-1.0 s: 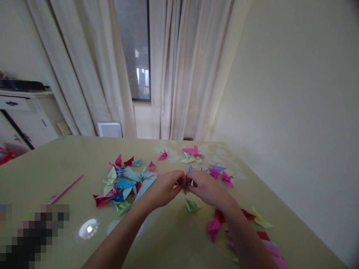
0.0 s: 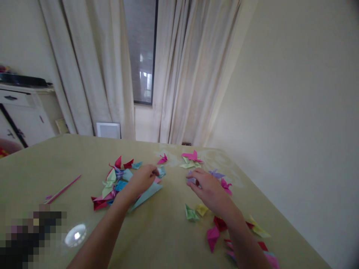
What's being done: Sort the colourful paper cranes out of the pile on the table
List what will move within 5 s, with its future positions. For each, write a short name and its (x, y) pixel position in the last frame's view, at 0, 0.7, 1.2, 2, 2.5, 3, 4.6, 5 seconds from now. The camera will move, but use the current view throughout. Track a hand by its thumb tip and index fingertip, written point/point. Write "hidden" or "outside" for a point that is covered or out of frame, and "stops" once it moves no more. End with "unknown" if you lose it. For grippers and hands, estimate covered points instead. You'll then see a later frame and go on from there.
small light blue paper crane: (161, 172) (186, 187) (202, 184) stops
light blue paper plane: (147, 194) (150, 191) (151, 189) (196, 181) (255, 222) outside outside outside
pink paper plane: hidden hidden hidden hidden hidden hidden (288, 248) (249, 199)
magenta paper boat: (213, 237) (213, 237) (213, 237) (213, 237) (213, 237) (213, 237) (213, 237) (198, 249)
red paper plane: hidden hidden hidden hidden hidden hidden (137, 193) (165, 213)
left hand: (153, 176)/(158, 178) (174, 182)/(178, 183) (144, 192)/(148, 187) (190, 187)/(188, 191) (204, 220)/(203, 220) outside/(214, 267) (133, 189)/(135, 190) (195, 241)/(193, 233)
right hand: (189, 182)/(185, 180) (188, 182)/(185, 182) (199, 176)/(197, 171) (184, 183)/(187, 163) (262, 220)/(267, 233) outside/(250, 235) (263, 239)/(257, 233) (277, 215)/(242, 214)

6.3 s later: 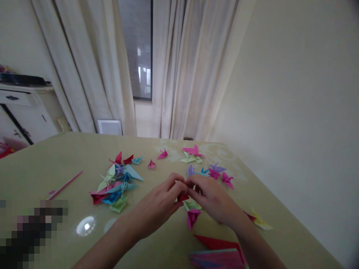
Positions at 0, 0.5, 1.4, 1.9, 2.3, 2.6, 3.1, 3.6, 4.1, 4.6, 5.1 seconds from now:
small red paper boat: (183, 196) (182, 191) hidden hidden (211, 192) stops
pale blue paper crane: hidden hidden (165, 189) (178, 194) (209, 161) (205, 172) stops
bright blue paper crane: hidden hidden hidden hidden hidden (145, 176) (181, 191) (200, 188) (192, 189) (189, 182) hidden
light blue paper plane: (133, 173) (133, 173) (133, 173) (133, 173) (133, 173) (133, 173) (133, 173) (157, 192) (164, 186) (163, 191) (178, 186)
left hand: (180, 201)/(187, 197) (179, 194)/(179, 186) (170, 182)/(168, 184) (181, 180)/(184, 184) (133, 177)/(135, 173) (148, 178)/(149, 178) (179, 190)/(178, 178) (146, 192)/(155, 188) (162, 186)/(162, 188) (167, 182)/(164, 185) (178, 182)/(179, 180)
right hand: (185, 189)/(185, 192) (185, 188)/(188, 191) (186, 193)/(188, 185) (185, 194)/(182, 193) (212, 164)/(211, 163) (210, 165)/(208, 165) (187, 189)/(185, 190) (211, 168)/(209, 165) (198, 190)/(191, 182) (192, 183)/(190, 184) (179, 186)/(179, 190)

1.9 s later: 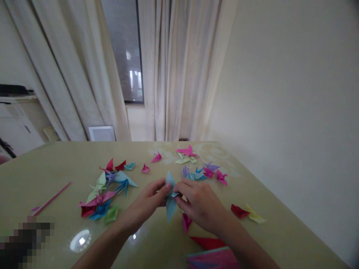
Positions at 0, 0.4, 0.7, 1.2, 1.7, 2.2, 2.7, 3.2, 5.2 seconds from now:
pale blue paper crane: (171, 197) (201, 160) (198, 171) stops
bright blue paper crane: hidden hidden (138, 182) (174, 193) (194, 189) (186, 190) (183, 183) hidden (180, 182)
light blue paper plane: (126, 179) (126, 179) (126, 179) (126, 179) (151, 196) (157, 190) (154, 195) (169, 189) hidden
pale green paper crane: (98, 186) (98, 186) (98, 186) (98, 186) (98, 186) (98, 186) (98, 186) (98, 186) (151, 177)
left hand: (172, 182)/(177, 186) (125, 184)/(128, 179) (140, 183)/(142, 183) (171, 192)/(171, 180) (140, 197)/(150, 193) (155, 190)/(156, 192) (159, 186)/(157, 189) (169, 185)/(172, 182) (150, 185)/(153, 171)
right hand: (178, 196)/(175, 195) (204, 163)/(203, 162) (201, 165)/(199, 165) (180, 191)/(177, 192) (203, 167)/(201, 164) (192, 191)/(186, 183) (186, 184)/(185, 185) (171, 189)/(172, 192) unknown

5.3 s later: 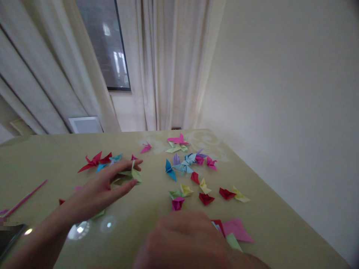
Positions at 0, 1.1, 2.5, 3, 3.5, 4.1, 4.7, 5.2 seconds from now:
pale green paper crane: (135, 173) (179, 166) (194, 166) stops
lavender paper crane: hidden (114, 181) (208, 173) stops
light pink paper crane: hidden hidden (93, 184) (115, 176) (147, 183) (183, 147) (176, 162) (176, 162)
light green paper boat: (96, 211) (96, 211) (96, 211) (96, 211) (96, 211) (96, 211) (110, 201) (148, 195)
left hand: (136, 183)/(141, 163) (113, 180)/(116, 176) (92, 187)/(96, 179) (112, 175)/(112, 178) (146, 185)/(147, 180) (104, 202)/(108, 187) (111, 195)/(114, 196) (149, 187)/(153, 189)

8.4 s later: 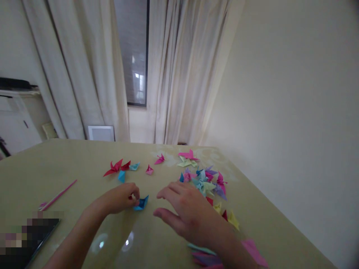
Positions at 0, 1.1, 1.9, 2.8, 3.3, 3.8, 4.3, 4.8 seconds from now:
dark blue paper boat: (141, 203) (194, 198) stops
large red paper boat: hidden (129, 197) (168, 198) (210, 212) stops
small pink paper boat: (149, 170) (149, 170) (149, 170) (158, 172) (185, 176) (195, 180) (203, 199) (203, 199)
sky blue paper boat: (122, 176) (122, 176) (122, 176) (122, 176) (122, 176) (122, 176) (164, 172) (189, 185)
left hand: (135, 201)/(137, 200) (124, 201)/(126, 197) (163, 199)/(163, 192) (162, 173)/(159, 170) (183, 178)/(179, 171) (154, 164)/(154, 164) (162, 174)/(163, 170) (165, 169)/(165, 166)
right hand: (153, 214)/(157, 203) (198, 179)/(200, 185) (175, 196)/(172, 195) (205, 178)/(201, 174) (194, 177)/(188, 173) (201, 177)/(196, 180) (196, 178)/(190, 173) (195, 187)/(196, 185)

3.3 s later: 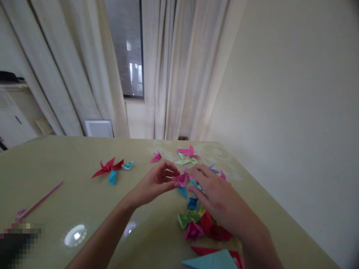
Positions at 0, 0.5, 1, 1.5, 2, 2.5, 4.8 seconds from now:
small pink paper boat: (181, 179) (192, 184) (202, 205) stops
sky blue paper boat: (113, 177) (113, 177) (158, 173) (186, 190) (199, 214) stops
dark red paper boat: (118, 165) (118, 165) (118, 165) (118, 165) (132, 175) hidden hidden
small light blue paper boat: (128, 165) (128, 165) (128, 165) (128, 165) (128, 165) (151, 176) hidden
black smartphone: (16, 250) (16, 250) (16, 250) (16, 250) (16, 250) (16, 250) (36, 225)
left hand: (178, 184)/(174, 174) (146, 164)/(147, 164) (154, 177)/(156, 171) (159, 170)/(160, 166) (133, 177)/(134, 175) (148, 180)/(153, 174) (43, 227)/(23, 227)
right hand: (190, 184)/(184, 178) (199, 185)/(193, 188) (193, 186)/(186, 178) (192, 195)/(193, 193) (208, 199)/(208, 194) (205, 194)/(206, 195) (218, 207)/(214, 201)

